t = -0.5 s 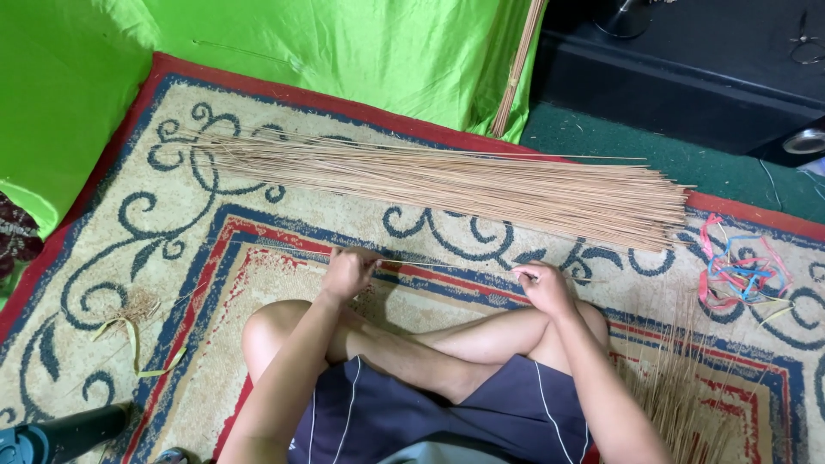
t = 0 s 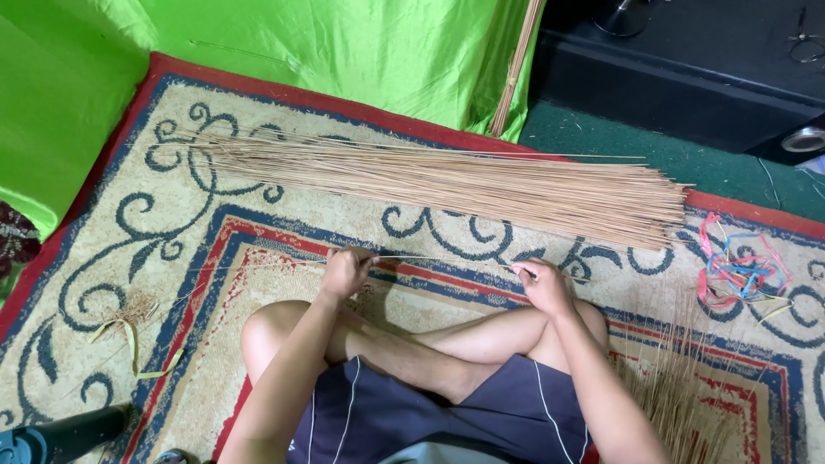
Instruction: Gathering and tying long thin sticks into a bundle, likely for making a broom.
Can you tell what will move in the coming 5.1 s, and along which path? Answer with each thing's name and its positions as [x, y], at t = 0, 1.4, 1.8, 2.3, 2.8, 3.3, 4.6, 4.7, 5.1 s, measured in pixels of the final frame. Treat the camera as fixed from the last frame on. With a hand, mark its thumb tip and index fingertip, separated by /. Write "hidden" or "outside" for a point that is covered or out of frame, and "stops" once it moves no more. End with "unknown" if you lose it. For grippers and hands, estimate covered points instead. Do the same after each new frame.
long thin stick: [320, 262] [316, 258] [313, 257] [314, 260] [306, 248] [287, 250] [304, 268] [305, 259] [293, 252]
left hand: [373, 259]/[376, 259] [369, 257]/[369, 257] [371, 256]/[370, 257] [371, 259]/[371, 261] [367, 254]/[366, 253] [366, 252]/[365, 252] [352, 276]/[352, 271] [349, 277]/[346, 264] [444, 307]/[437, 278]
right hand: [520, 272]/[512, 268] [519, 269]/[516, 267] [518, 274]/[515, 272] [520, 274]/[517, 273] [520, 271]/[518, 271] [521, 272]/[517, 268] [575, 307]/[570, 297] [582, 319]/[575, 309] [557, 332]/[547, 322]

